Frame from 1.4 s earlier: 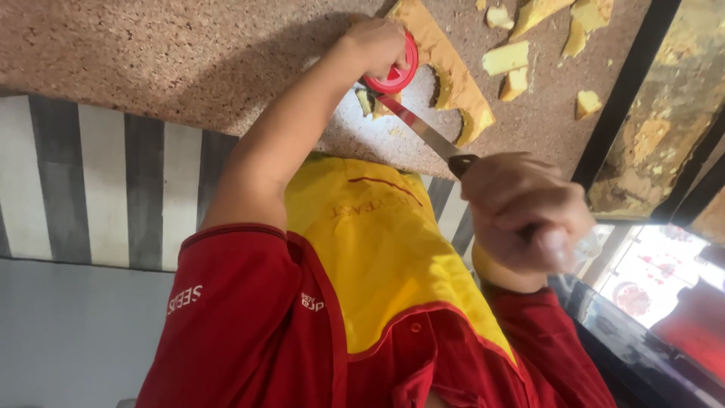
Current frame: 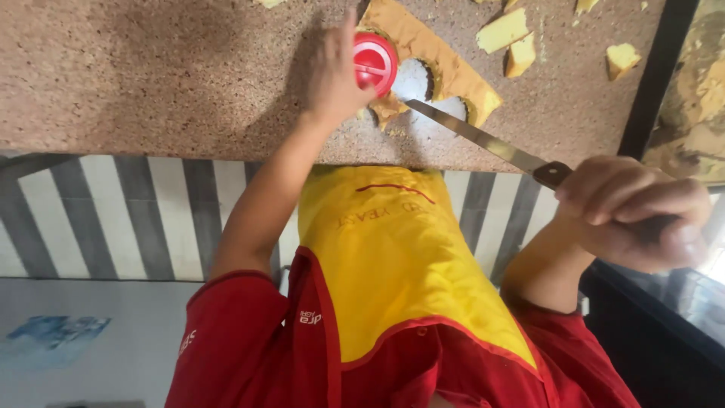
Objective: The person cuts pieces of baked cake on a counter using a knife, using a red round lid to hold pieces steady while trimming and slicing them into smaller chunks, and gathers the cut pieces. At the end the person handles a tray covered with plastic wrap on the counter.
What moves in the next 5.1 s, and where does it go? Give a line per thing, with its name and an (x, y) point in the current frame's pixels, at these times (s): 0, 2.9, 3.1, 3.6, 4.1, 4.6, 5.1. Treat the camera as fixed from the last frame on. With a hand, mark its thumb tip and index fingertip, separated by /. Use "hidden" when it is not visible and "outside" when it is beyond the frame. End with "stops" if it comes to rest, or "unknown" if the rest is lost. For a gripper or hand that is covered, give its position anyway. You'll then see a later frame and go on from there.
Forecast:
long knife with wooden handle: (515, 156) hidden (604, 139) (519, 131) (502, 112) (428, 98) (410, 89)
red round lid: (369, 65) (309, 44) stops
long golden cake strip: (434, 59) (464, 46) (442, 49) (428, 29) (426, 22) (415, 28) (348, 28)
star-shaped cake scrap: (386, 110) (386, 110) (386, 110) (386, 110) (418, 3) hidden hidden
left hand: (373, 85)/(349, 8) (419, 57)/(456, 11) (397, 46)/(432, 24) (405, 52)/(404, 10) (422, 25)/outside (400, 37)/(411, 11) (403, 38)/(412, 13)

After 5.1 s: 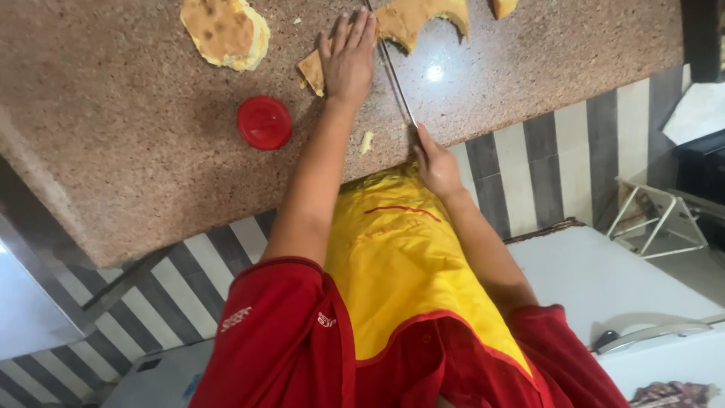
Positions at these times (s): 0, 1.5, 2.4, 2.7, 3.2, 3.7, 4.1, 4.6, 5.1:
long knife with wooden handle: (399, 91) (376, 106) (459, 78) (438, 71) (397, 79) (382, 69) (401, 24) (427, 42) (427, 42)
long golden cake strip: (319, 66) (352, 86) (307, 84) (307, 84) (307, 84) (307, 84) (307, 84) (317, 59) (346, 79)
scalloped golden cake piece: (421, 17) (421, 17) outside (347, 44) (365, 51) (357, 45) (349, 47) (349, 54) (363, 85)
left hand: (371, 47)/(370, 17) (340, 64)/(319, 37) (392, 13)/outside (366, 48)/(314, 53) (342, 25)/(320, 1) (338, 27)/(315, 1) (340, 28)/(312, 2) (335, 89)/(295, 74) (357, 116)/(326, 89)
right hand: (420, 156)/(421, 130) (415, 161)/(410, 138) (473, 138)/(477, 114) (462, 132)/(464, 103) (448, 142)/(445, 116) (426, 120)/(419, 95) (443, 72)/(437, 45) (372, 70)/(375, 31) (376, 97)/(382, 72)

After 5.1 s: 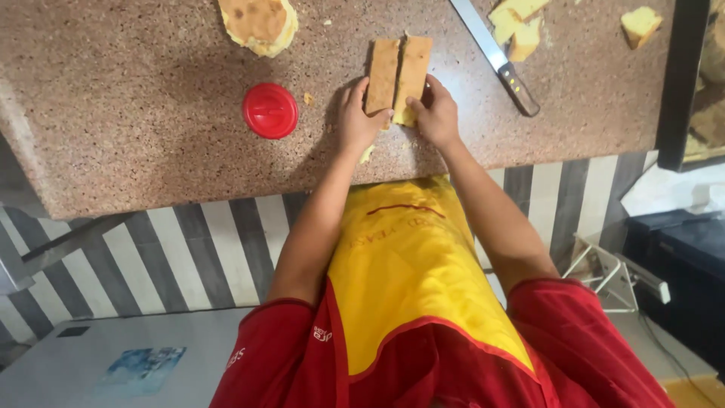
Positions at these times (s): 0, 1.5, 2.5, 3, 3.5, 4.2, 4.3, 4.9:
long knife with wooden handle: (487, 45) (487, 45) (648, 120) (524, 84) (489, 58) (475, 62) (467, 44) (419, 58)
red round lid: (270, 110) (287, 121) (393, 90) (405, 86) (400, 80) (403, 86) (402, 74) (400, 74)
long golden cake strip: (383, 75) (365, 109) stops
scalloped golden cake piece: (412, 77) (408, 125) stops
left hand: (390, 113)/(364, 79) (290, 130)/(258, 122) (379, 83)/(360, 69) (412, 96)/(406, 82) (416, 101)/(406, 79) (419, 96)/(411, 79) (422, 98)/(412, 78) (425, 93)/(413, 74)
right hand: (413, 98)/(425, 74) (475, 147)/(478, 134) outside (633, 48)/(609, 45) outside/(585, 12) outside outside/(541, 0) (499, 34)/(479, 19)

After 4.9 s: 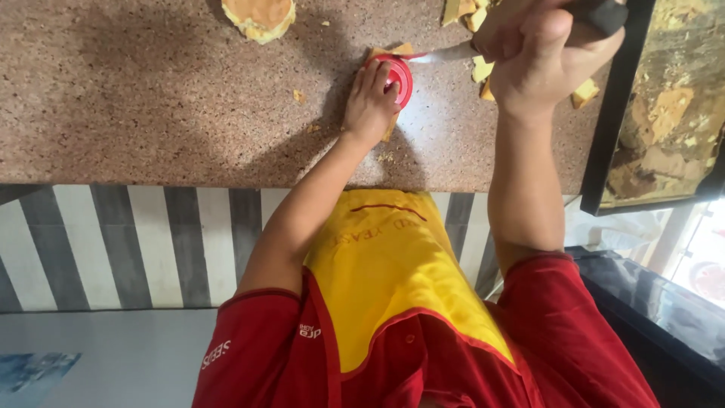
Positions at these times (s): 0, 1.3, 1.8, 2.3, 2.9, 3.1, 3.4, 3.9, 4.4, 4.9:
long knife with wooden handle: (467, 50) (383, 48) (381, 34) (297, 65) (254, 88) (273, 105) (285, 113) (331, 104) (350, 101) (399, 86)
red round lid: (389, 82) (389, 80) (389, 74) (387, 57) (393, 47) (387, 49) (388, 54) (386, 56) (395, 53) (398, 60)
left hand: (399, 110)/(394, 88) (401, 94)/(398, 71) (402, 88)/(398, 66) (408, 80)/(401, 60) (418, 70)/(411, 49) (413, 75)/(408, 53) (411, 74)/(404, 58) (384, 56)/(391, 47) (401, 61)/(404, 57) (400, 69)/(410, 57)
right hand: (556, 47)/(518, 38) (451, 15)/(414, 35) (399, 57)/(378, 43) (371, 93)/(367, 58) (356, 185)/(365, 143) (384, 201)/(383, 156) (395, 196)/(386, 161) (476, 176)/(414, 129) (457, 208)/(445, 191) (498, 158)/(455, 147)

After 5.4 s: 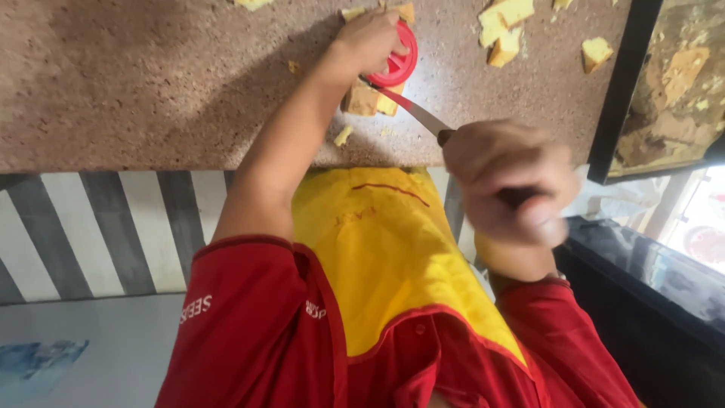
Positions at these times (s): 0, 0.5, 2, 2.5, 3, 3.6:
long knife with wooden handle: (436, 127) (447, 140) (511, 135) (529, 77) (410, 27) (372, 30)
red round lid: (389, 54) (392, 56) (380, 60) (375, 54) outside outside
long golden cake strip: (361, 101) (361, 101) (361, 101) (361, 101) (361, 101) (323, 95)
round golden cake cutout: hidden hidden hidden hidden (411, 53) outside
left hand: (388, 59)/(405, 50) (392, 62)/(406, 50) (380, 74)/(398, 65) (379, 93)/(397, 19) (340, 47)/(327, 36) (331, 110)/(319, 67)
right hand: (540, 214)/(493, 195) (560, 228)/(501, 204) (627, 198)/(570, 175) (616, 138)/(598, 135) (404, 77)/(406, 65) (278, 3)/outside

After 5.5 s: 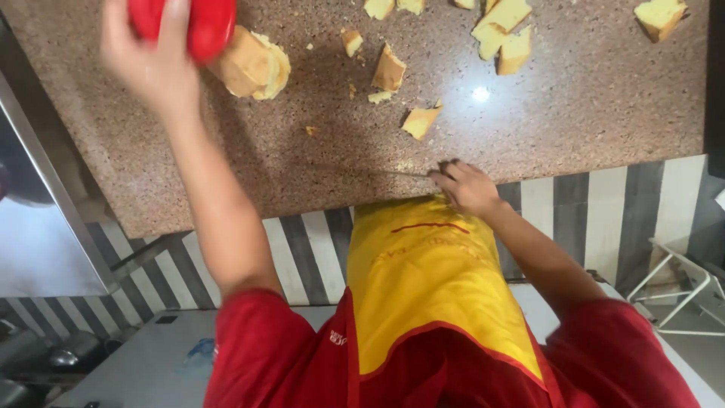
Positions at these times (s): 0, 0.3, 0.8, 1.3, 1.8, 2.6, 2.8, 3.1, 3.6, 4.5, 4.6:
long knife with wooden handle: (391, 173) (454, 75) outside (473, 33) (377, 96) (377, 96) (377, 96) (377, 96) (405, 101) (464, 97) (456, 118)
red round lid: hidden (253, 174) (266, 152) (239, 140) (227, 158) (202, 197) stops
long golden cake strip: (389, 69) (445, 32) (412, 46) stops
scalloped golden cake piece: (420, 121) (470, 62) (417, 67) stops
short brown cake piece: hidden hidden hidden hidden (632, 43) (427, 92) (367, 146) (319, 143) (327, 116) (312, 103) (309, 105)
long brown cake strip: hidden hidden hidden hidden outside (647, 3) (480, 88) (380, 123) (379, 99) stops
right hand: (447, 188)/(433, 172) (481, 127)/(483, 114) (432, 72)/(438, 59) (456, 106)/(462, 95) (624, 102)/(631, 89) (634, 50)/(657, 3) (479, 105)/(486, 85) (380, 133)/(399, 117) (470, 126)/(485, 91) (456, 162)/(459, 140) (450, 176)/(456, 155)

